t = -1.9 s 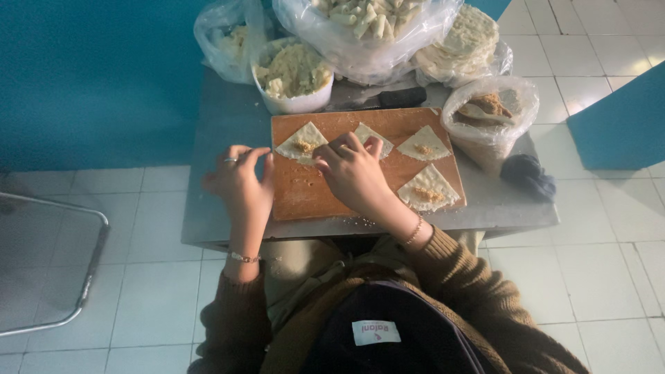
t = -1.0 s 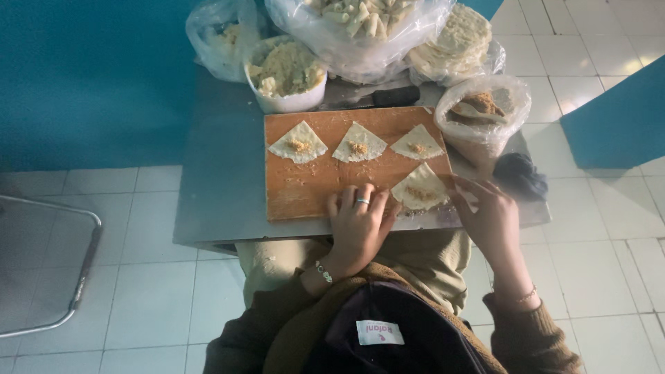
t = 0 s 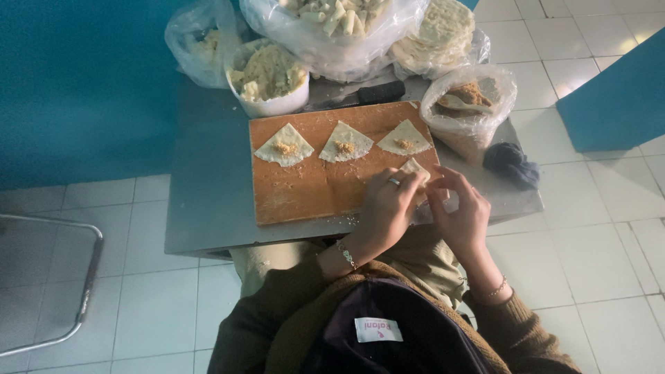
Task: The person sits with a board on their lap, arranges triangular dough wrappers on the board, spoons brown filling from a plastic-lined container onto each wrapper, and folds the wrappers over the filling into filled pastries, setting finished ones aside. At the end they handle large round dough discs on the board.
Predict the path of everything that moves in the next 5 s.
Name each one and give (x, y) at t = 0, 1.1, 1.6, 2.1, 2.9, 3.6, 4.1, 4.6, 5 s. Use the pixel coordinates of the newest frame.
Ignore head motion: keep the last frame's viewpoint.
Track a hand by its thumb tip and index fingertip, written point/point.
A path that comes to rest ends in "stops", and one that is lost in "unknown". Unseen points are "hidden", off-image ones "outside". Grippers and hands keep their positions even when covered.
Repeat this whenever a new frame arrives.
triangular dough wrapper with filling: (415, 172) (413, 177) (415, 172) (413, 172) (413, 170) (411, 165) (414, 161) (417, 156) hidden
left hand: (418, 193)/(423, 173) (409, 197)/(405, 198) (407, 178)/(409, 175) (409, 193)/(404, 185) (403, 184)/(402, 184) (396, 175)/(402, 170) (389, 177)/(405, 154) (365, 162)/(363, 138) (253, 163)/(242, 152)
right hand: (431, 190)/(438, 168) (426, 200)/(434, 169) (428, 191)/(419, 183) (419, 195)/(418, 183) (415, 189)/(417, 178) (418, 179)/(416, 170) (424, 172)/(414, 160) (420, 162)/(417, 148) (451, 115)/(463, 101)

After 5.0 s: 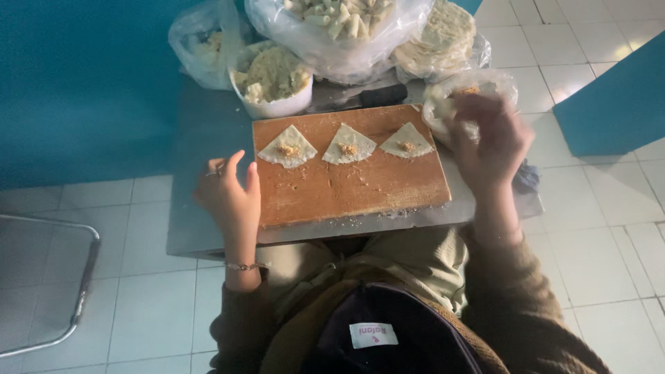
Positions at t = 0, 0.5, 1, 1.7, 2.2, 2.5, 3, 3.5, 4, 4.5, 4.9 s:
triangular dough wrapper with filling: (288, 149) (291, 147) (292, 144) (290, 146) (295, 144) (296, 145) (292, 147) (293, 145) (288, 140) (289, 138) (291, 133)
left hand: (254, 165)/(243, 153) (269, 155)/(262, 152) (280, 142)/(274, 140) (269, 148)/(264, 126) (283, 138)/(284, 121) (287, 139)/(288, 126) (277, 163)/(290, 135) (286, 150)/(290, 135) (284, 143)/(280, 137) (287, 155)/(281, 149) (288, 144)/(285, 140)
right hand: (452, 119)/(464, 104) (324, 151)/(327, 141) (305, 154)/(310, 144) (310, 151)/(307, 131) (306, 152)/(305, 132) (305, 154)/(303, 131) (302, 143)/(303, 117) (300, 167)/(290, 115) (301, 142)/(298, 139) (298, 151)/(296, 148) (293, 148)/(297, 142)

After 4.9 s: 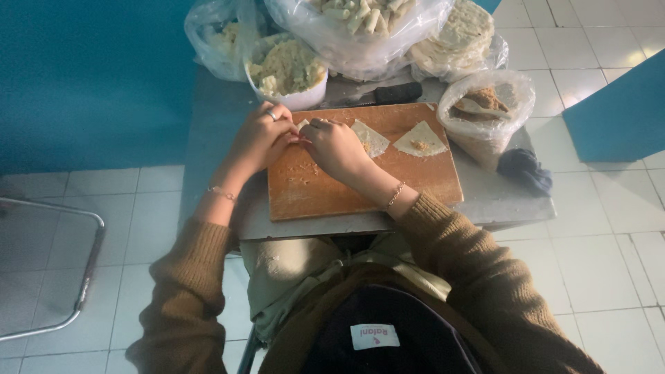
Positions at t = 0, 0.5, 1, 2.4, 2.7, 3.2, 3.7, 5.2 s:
left hand: (297, 139)/(294, 134) (298, 139)/(296, 134) (298, 130)/(298, 129) (330, 151)/(321, 145) (341, 151)/(331, 146) (343, 144)/(342, 141) (347, 151)/(359, 124) (356, 142)/(351, 136)
right hand: (302, 143)/(306, 137) (304, 142)/(305, 135) (311, 142)/(305, 132) (346, 21)/outside (384, 116)/(386, 114) (377, 142)/(381, 137) (367, 139)/(371, 111) (361, 141)/(361, 133)

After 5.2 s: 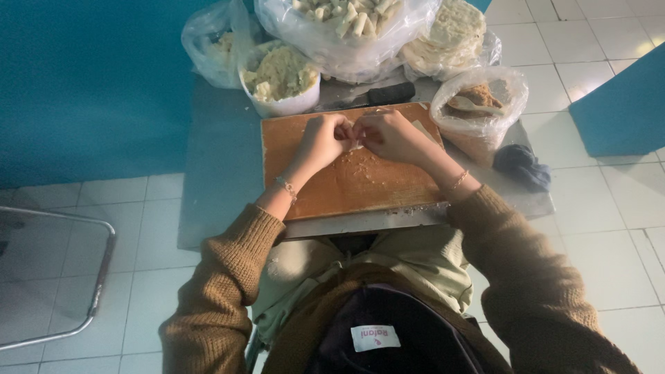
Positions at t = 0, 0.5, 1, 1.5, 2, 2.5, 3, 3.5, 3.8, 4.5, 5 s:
triangular dough wrapper with filling: (354, 142) (355, 136) (353, 134) (351, 131) (351, 129) (351, 126) (350, 115) (352, 106) hidden hidden hidden
left hand: (355, 144)/(350, 138) (352, 142)/(346, 135) (349, 148)/(347, 140) (351, 142)/(346, 133) (351, 139)/(347, 137) (347, 133)/(339, 135) (334, 128)/(349, 116) (327, 153)/(330, 138) (363, 158)/(363, 147) (390, 142)/(391, 143) (416, 140)/(422, 130)
right hand: (360, 142)/(359, 135) (365, 151)/(361, 140) (361, 143)/(358, 139) (360, 146)/(356, 138) (358, 144)/(355, 135) (363, 137)/(354, 129) (367, 129)/(356, 123) (363, 113)/(349, 97) (352, 21)/(348, 2) (432, 149)/(439, 143) (428, 142)/(433, 123)

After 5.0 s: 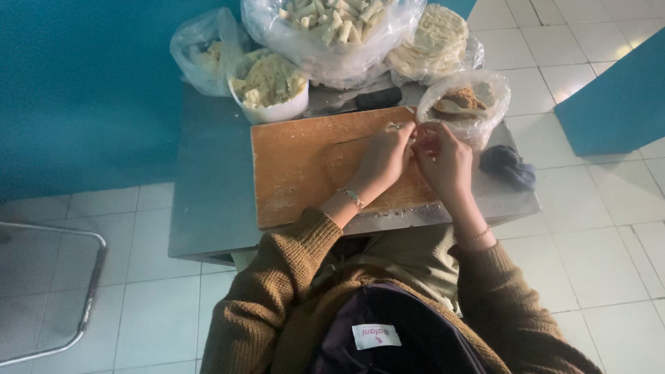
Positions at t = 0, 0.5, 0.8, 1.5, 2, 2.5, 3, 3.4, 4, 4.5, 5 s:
triangular dough wrapper with filling: (412, 140) (408, 143) (405, 138) (401, 133) (405, 132) (403, 129) (404, 124) (400, 118) (398, 114) (385, 91) hidden
left hand: (406, 143)/(411, 134) (397, 148)/(410, 127) (397, 149)/(396, 144) (401, 138)/(401, 133) (403, 145)/(401, 138) (391, 136)/(391, 136) (390, 137)/(394, 133) (359, 141)/(363, 120) (279, 175)/(283, 164) (287, 178)/(288, 169) (293, 177)/(291, 169)
right hand: (417, 145)/(422, 127) (420, 140)/(417, 116) (419, 155)/(421, 113) (408, 144)/(413, 129) (408, 154)/(413, 140) (415, 146)/(409, 135) (417, 137)/(407, 124) (417, 131)/(405, 115) (412, 119)/(405, 110) (392, 99)/(388, 85) outside

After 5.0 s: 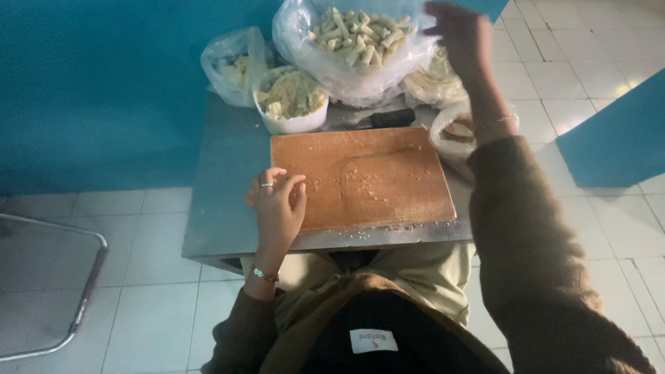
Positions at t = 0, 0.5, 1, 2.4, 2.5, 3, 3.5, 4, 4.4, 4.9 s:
stack of round dough discs: (434, 78) (434, 78) (440, 67) (471, 66) (419, 132) (348, 191) (352, 192) (310, 183) (312, 189) (323, 198)
single round dough disc: hidden hidden hidden hidden hidden hidden (366, 177) (465, 105) (396, 174) (396, 174)
left hand: (303, 189)/(302, 181) (303, 190)/(301, 182) (302, 190)/(301, 182) (331, 204)/(326, 174) (331, 206)/(347, 172) (343, 217)/(340, 190) (325, 223)/(338, 193) (271, 212)/(286, 188) (303, 219)/(311, 193) (323, 218)/(324, 196)
right hand: (439, 26)/(427, 4) (429, 81)/(430, 61) (428, 81)/(430, 60) (516, 73)/(506, 80) (457, 160)/(454, 154) (380, 201)/(374, 194) (407, 161)/(394, 162) (491, 110)/(492, 109) (340, 227)/(338, 183) (360, 195)/(355, 192)

